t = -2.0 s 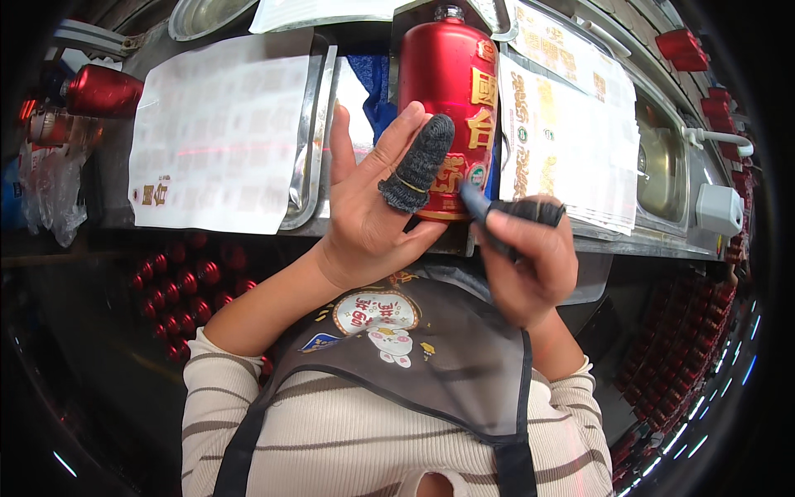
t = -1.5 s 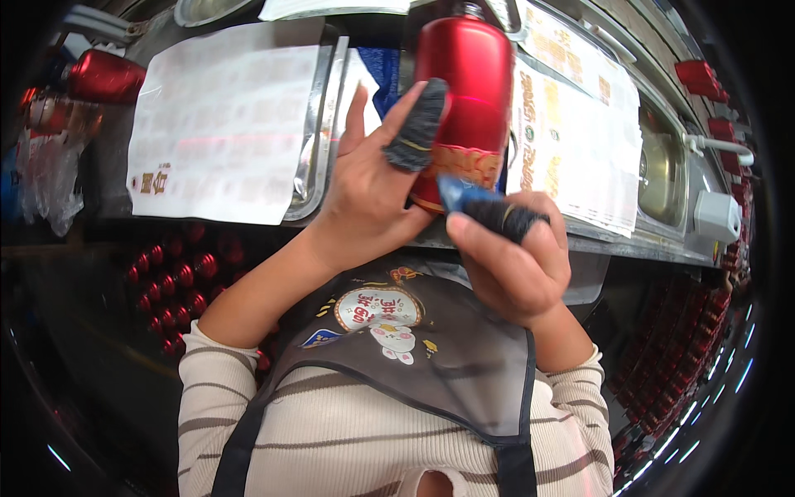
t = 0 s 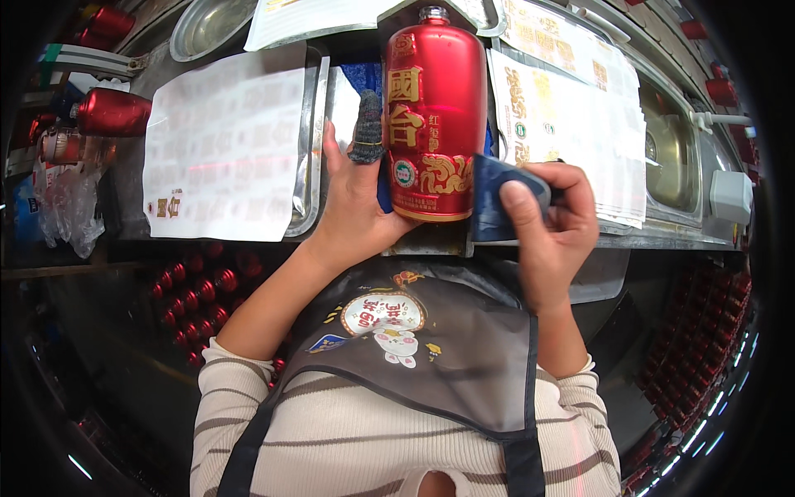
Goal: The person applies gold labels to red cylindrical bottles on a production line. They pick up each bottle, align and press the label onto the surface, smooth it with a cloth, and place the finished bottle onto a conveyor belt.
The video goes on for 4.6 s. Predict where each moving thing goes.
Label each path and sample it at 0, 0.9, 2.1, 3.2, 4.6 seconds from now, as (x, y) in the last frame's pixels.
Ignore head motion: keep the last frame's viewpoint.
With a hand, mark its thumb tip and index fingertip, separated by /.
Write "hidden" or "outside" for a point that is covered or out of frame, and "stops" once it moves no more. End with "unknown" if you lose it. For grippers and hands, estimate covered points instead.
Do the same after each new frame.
red bottle with gold lettering: (435, 118) (437, 114) (442, 110) (425, 111) (202, 447)
blue scraper card: (503, 199) hidden (512, 225) (464, 190) hidden
left hand: (431, 215)/(402, 119) (418, 85)/(392, 49) (438, 158)/(397, 97) (409, 233)/(398, 189) (196, 462)/(190, 462)
right hand: (507, 176)/(522, 163) (450, 206)/(500, 111) (480, 148)/(499, 113) (469, 177)/(481, 154) (276, 294)/(191, 268)

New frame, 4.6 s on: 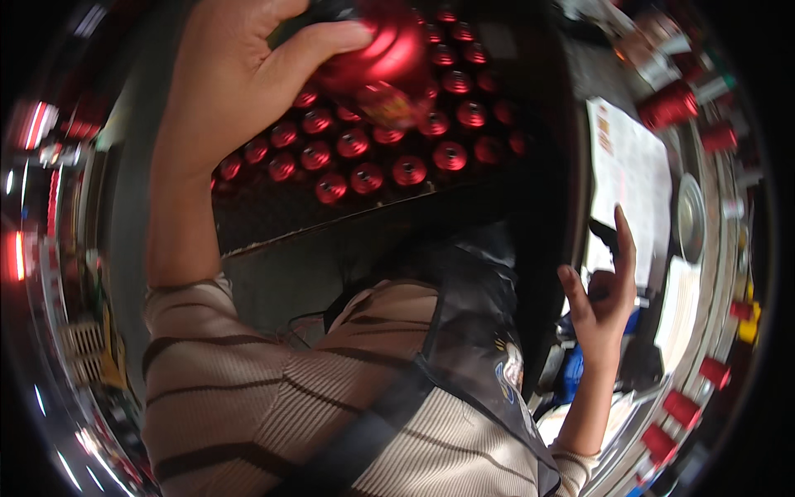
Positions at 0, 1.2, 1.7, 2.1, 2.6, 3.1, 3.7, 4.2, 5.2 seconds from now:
red bottle with gold lettering: (376, 65) (279, 176) hidden hidden hidden hidden hidden hidden hidden
blue scraper card: hidden hidden (551, 432) (540, 442) hidden hidden (567, 440) (647, 423) (627, 478)
plain red bottle: (667, 106) (667, 106) (674, 112) (642, 86) (635, 354) (601, 384) (614, 378) stops
plain red bottle: hidden hidden (717, 152) (717, 152) (717, 152) (717, 152) (717, 152) (717, 152) (700, 366)
plain red bottle: hidden hidden (719, 189) (719, 189) (719, 189) (719, 189) (719, 189) (719, 189) (646, 458)
left hand: (341, 34)/(328, 17) (290, 172)/(278, 172) (693, 156)/(696, 125) (676, 95)/(670, 61) (706, 332)/(687, 329) (626, 405)/(628, 368) (642, 351)/(642, 331) (723, 369)/(734, 333) (711, 381)/(719, 354)
right hand: (567, 272)/(621, 214) (577, 324)/(613, 288) (579, 405)/(604, 396) (572, 423)/(588, 421) (585, 381)/(645, 383) (553, 392)/(608, 402) (586, 417)/(612, 418) (679, 411)/(675, 437) (654, 461)/(643, 485)

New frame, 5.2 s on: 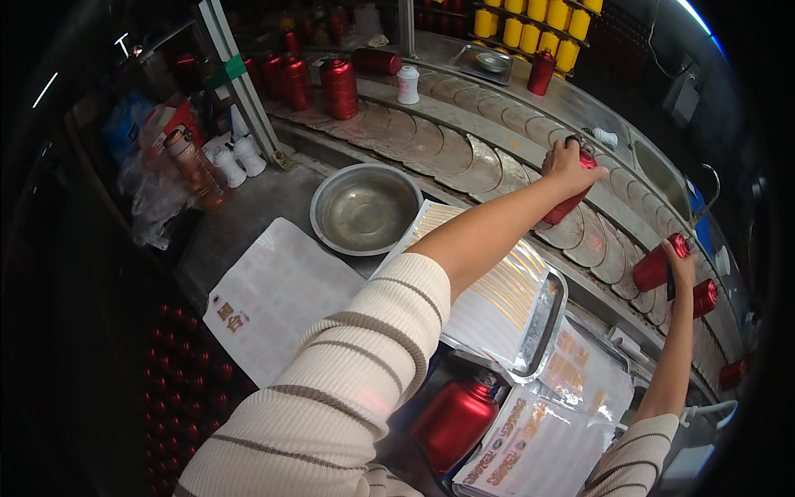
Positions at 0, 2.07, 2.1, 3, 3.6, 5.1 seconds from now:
blue scraper card: (671, 283) outside outside outside (543, 488) (522, 466)
plain red bottle: (568, 193) (678, 285) (678, 285) (678, 285) (678, 285) hidden
plain red bottle: (657, 265) (707, 325) (707, 325) (707, 325) hidden hidden
plain red bottle: (272, 76) (272, 76) (272, 76) (459, 129) (250, 182) (235, 189)
left hand: (596, 167)/(567, 145) (425, 59)/(396, 59) (422, 61)/(395, 61) (470, 82)/(453, 89) (241, 134)/(232, 142) (397, 241)/(389, 228)
right hand: (667, 243)/(691, 250) (573, 470)/(590, 462) (572, 469)/(590, 461) (573, 468)/(589, 455) (569, 449)/(582, 432) (541, 417)/(562, 387)

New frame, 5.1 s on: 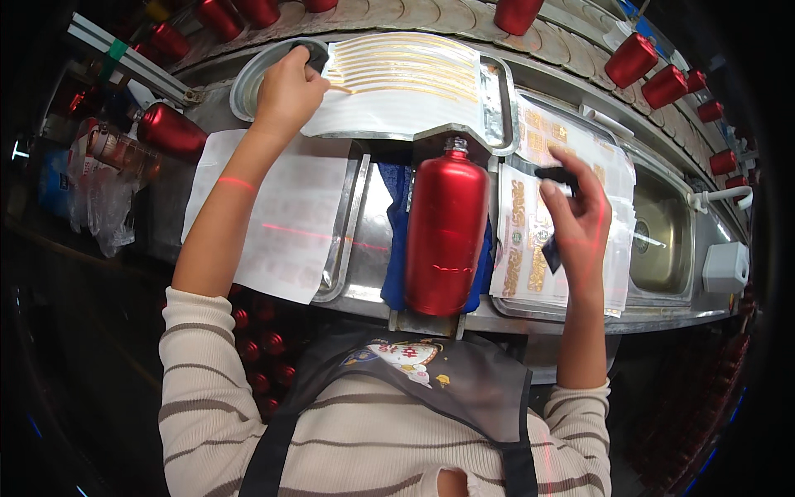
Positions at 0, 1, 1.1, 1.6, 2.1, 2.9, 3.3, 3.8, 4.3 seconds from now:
blue scraper card: (551, 253) (496, 362) (494, 362) (494, 363) (495, 362) hidden hidden hidden hidden
thin gold label strip: (400, 88) (447, 307) (446, 304) (448, 304) (451, 305) (443, 300) (446, 295) stops
left hand: (324, 82)/(311, 75) (414, 304)/(410, 270) (414, 301)/(410, 268) (418, 298)/(415, 264) (420, 297)/(417, 264) (428, 292)/(404, 250) (428, 336)/(416, 306) (412, 323)/(398, 304) (418, 317)/(432, 305)
right hand: (543, 186)/(550, 150) (477, 315)/(484, 317) (477, 314)/(483, 318) (480, 311)/(485, 318) (482, 309)/(487, 316) (456, 300)/(477, 307) (452, 297)/(474, 304) (474, 298)/(480, 304) (476, 295)/(480, 302)

